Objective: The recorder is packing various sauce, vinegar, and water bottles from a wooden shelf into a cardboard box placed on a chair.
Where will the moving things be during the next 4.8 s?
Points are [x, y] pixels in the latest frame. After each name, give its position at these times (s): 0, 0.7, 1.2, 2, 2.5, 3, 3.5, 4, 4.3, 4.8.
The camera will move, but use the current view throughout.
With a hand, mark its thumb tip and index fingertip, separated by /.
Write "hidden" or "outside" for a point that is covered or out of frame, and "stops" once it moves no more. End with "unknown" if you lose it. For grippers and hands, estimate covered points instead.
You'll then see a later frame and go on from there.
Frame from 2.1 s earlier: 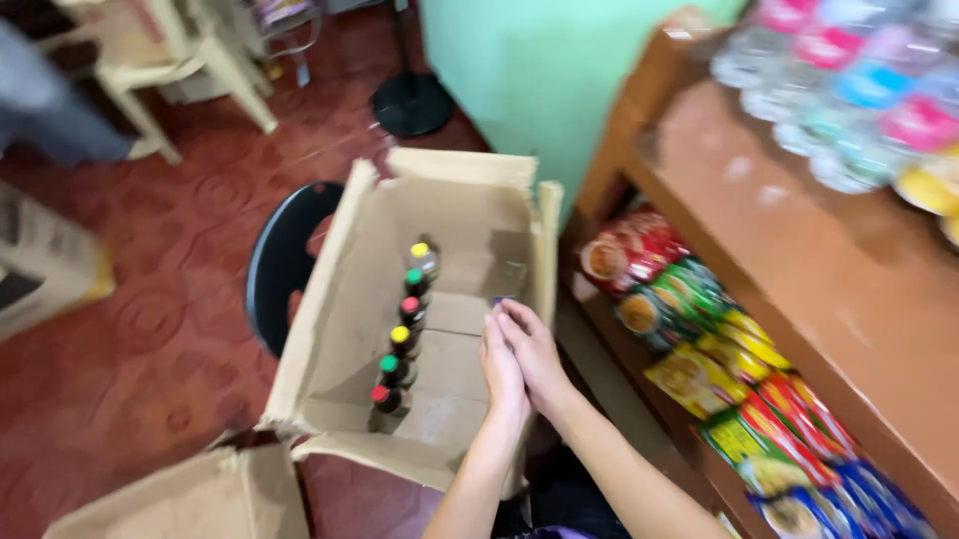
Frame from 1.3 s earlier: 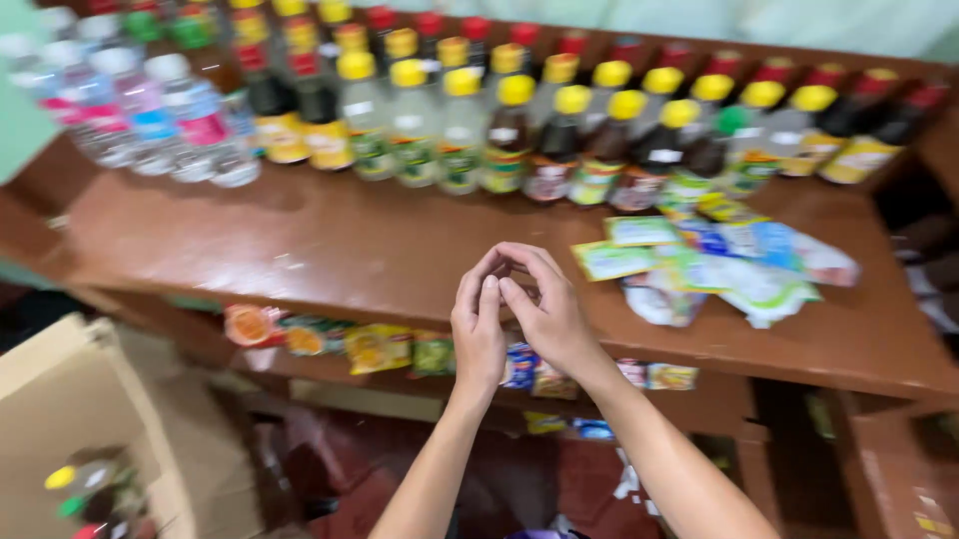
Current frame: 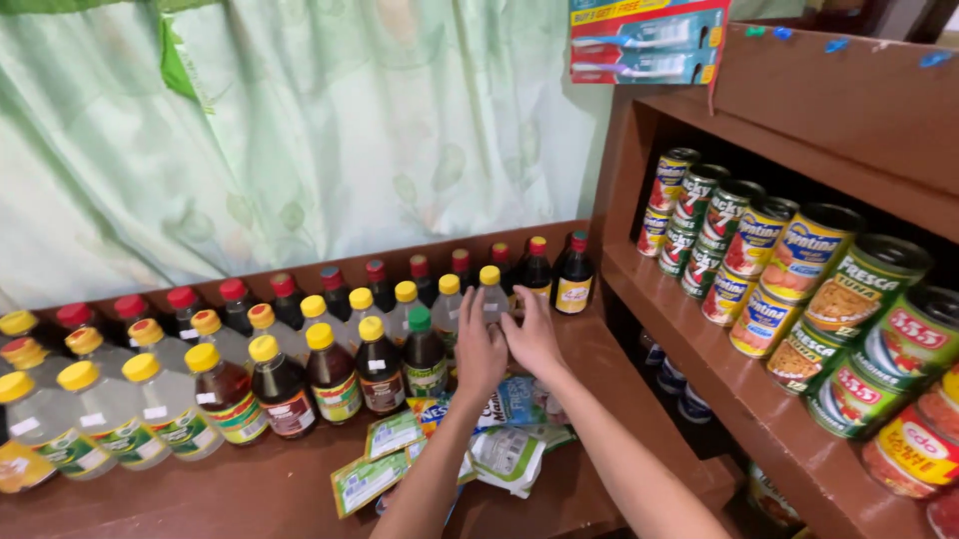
clear vinegar bottle with yellow cap and green label: [491, 305] [497, 323] [457, 348] outside outside outside outside outside outside outside
left hand: [492, 326]/[480, 290] [504, 339]/[479, 295] [467, 367]/[436, 318] outside outside outside outside outside outside outside
right hand: [505, 315]/[517, 287] [497, 341]/[508, 301] [469, 367]/[474, 325] outside outside outside outside outside outside outside

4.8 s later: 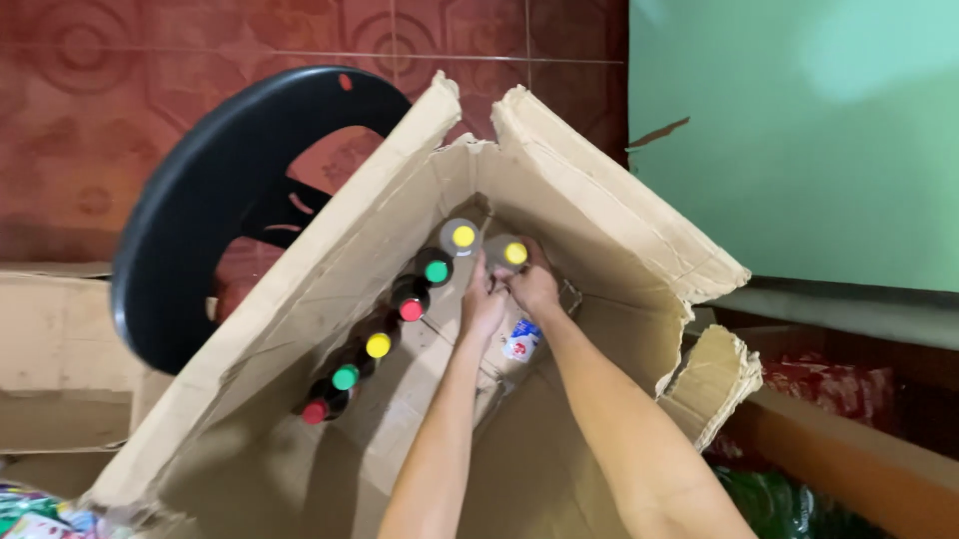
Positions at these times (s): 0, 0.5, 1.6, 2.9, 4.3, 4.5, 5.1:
clear vinegar bottle with yellow cap and green label: [506, 258] [486, 211] [504, 216] stops
left hand: [507, 287]/[481, 250] [497, 280]/[464, 235] [467, 258]/[465, 217] outside/[511, 483] outside outside outside
right hand: [497, 275]/[519, 239] [502, 234]/[517, 220] [497, 224]/[511, 212] outside outside outside outside

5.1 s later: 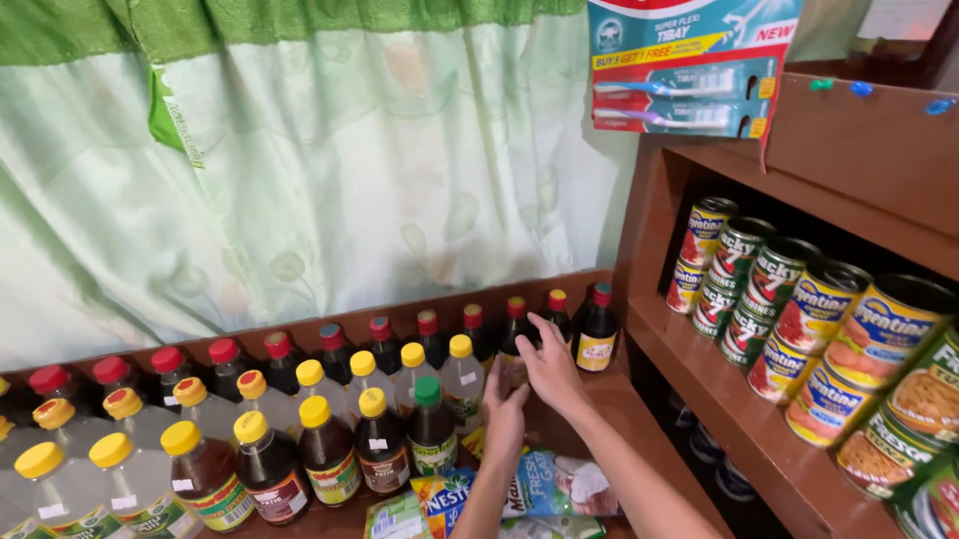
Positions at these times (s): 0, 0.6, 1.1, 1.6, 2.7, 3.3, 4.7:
dark soy sauce bottle with red cap and yellow label: [515, 335] [515, 349] [517, 383] [547, 399] outside outside outside
left hand: [526, 387]/[503, 356] [529, 406]/[495, 365] [534, 388]/[492, 361] [567, 437]/[526, 372] outside outside outside
right hand: [521, 339]/[530, 316] [500, 350]/[524, 317] [512, 387]/[523, 350] [549, 413]/[568, 358] outside outside unknown

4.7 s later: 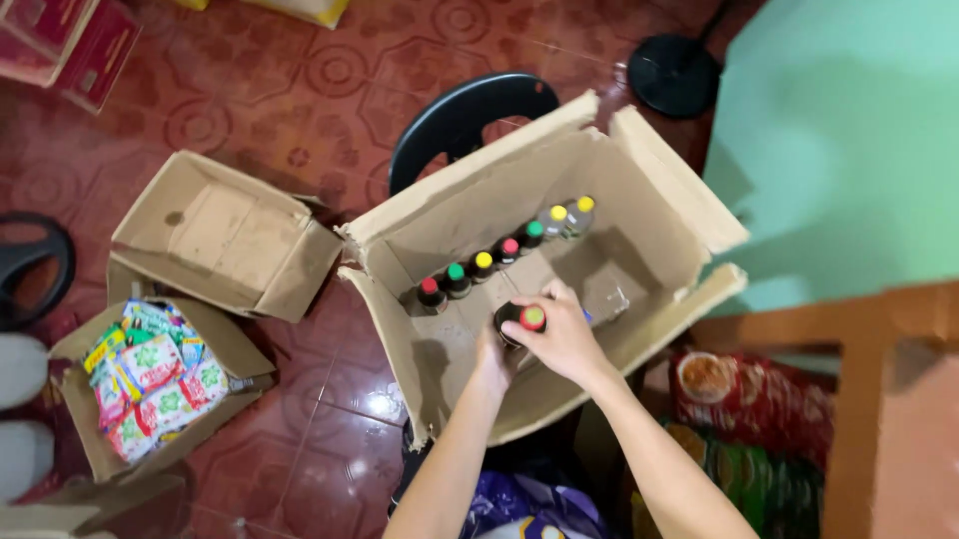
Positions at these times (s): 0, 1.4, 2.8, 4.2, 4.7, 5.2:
dark soy sauce bottle with red cap and yellow label: [517, 323] [438, 318] stops
left hand: [492, 311]/[516, 306] [430, 339]/[440, 331] [435, 328]/[443, 331] [647, 426]/[673, 412] outside outside
right hand: [508, 331]/[516, 302] [434, 328]/[445, 299] [460, 324]/[463, 306] [694, 492]/[695, 449] outside outside

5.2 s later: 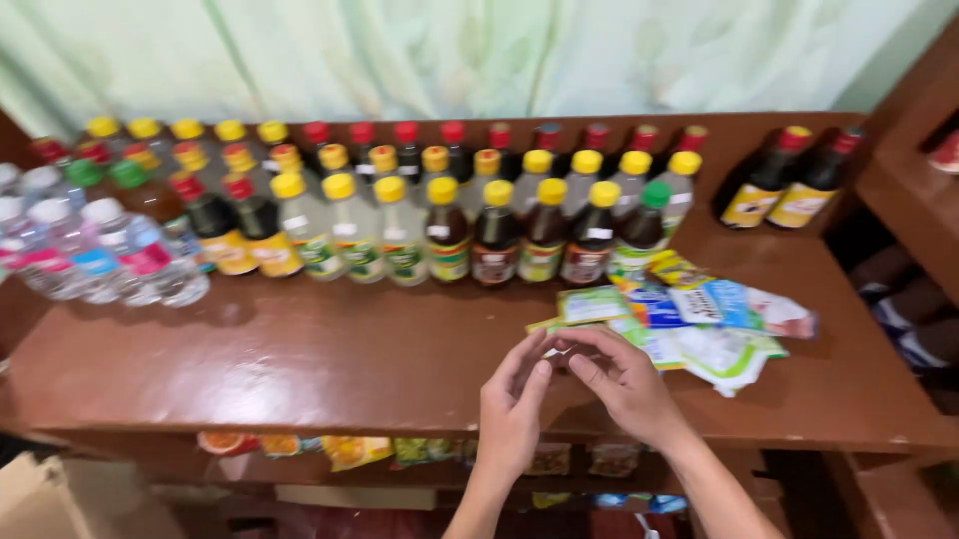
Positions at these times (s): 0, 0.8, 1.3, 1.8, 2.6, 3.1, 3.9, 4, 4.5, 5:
dark soy sauce bottle with yellow-topped red cap and yellow label: [760, 184] [760, 184] [760, 184] [750, 185] [765, 188] [660, 292] [368, 512] [351, 518] [200, 530] outside
left hand: [543, 361]/[541, 326] [799, 231]/[780, 203] [767, 197]/[720, 174] [755, 214]/[709, 192] [788, 192]/[736, 183] [693, 312]/[636, 250] outside/[314, 487] outside/[310, 507] outside outside
right hand: [574, 362]/[558, 334] [787, 230]/[782, 211] [757, 207]/[778, 184] [746, 220]/[771, 193] [780, 205]/[785, 175] [687, 315]/[689, 266] outside/[369, 497] outside/[353, 504] [202, 519]/[191, 508] outside

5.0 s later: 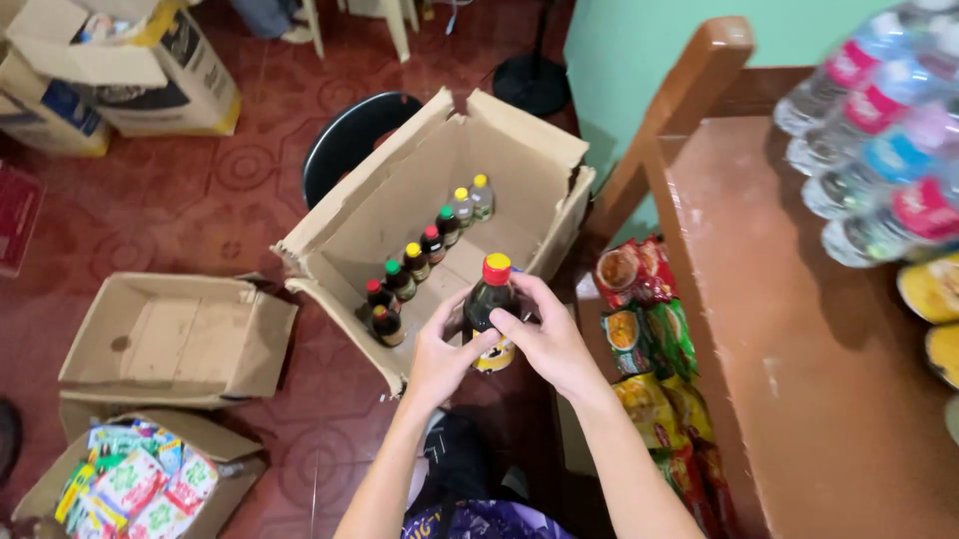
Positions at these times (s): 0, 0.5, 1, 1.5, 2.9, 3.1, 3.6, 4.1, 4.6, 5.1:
dark soy sauce bottle with yellow-topped red cap and yellow label: [491, 314] [424, 251] [418, 293] [411, 299] [408, 309] [408, 309] [408, 309] [408, 309] hidden hidden
left hand: [497, 336]/[476, 287] [428, 272]/[407, 232] [427, 304]/[426, 313] [423, 317]/[404, 320] [385, 277]/[396, 279] [398, 265]/[415, 265] [472, 263]/[483, 246] [744, 468]/[779, 435] outside outside
right hand: [496, 316]/[501, 277] [410, 235]/[416, 221] [399, 273]/[407, 260] [401, 295]/[400, 278] [398, 276]/[401, 269] [410, 262]/[412, 253] [520, 272]/[526, 253] [767, 533]/[799, 496] outside outside

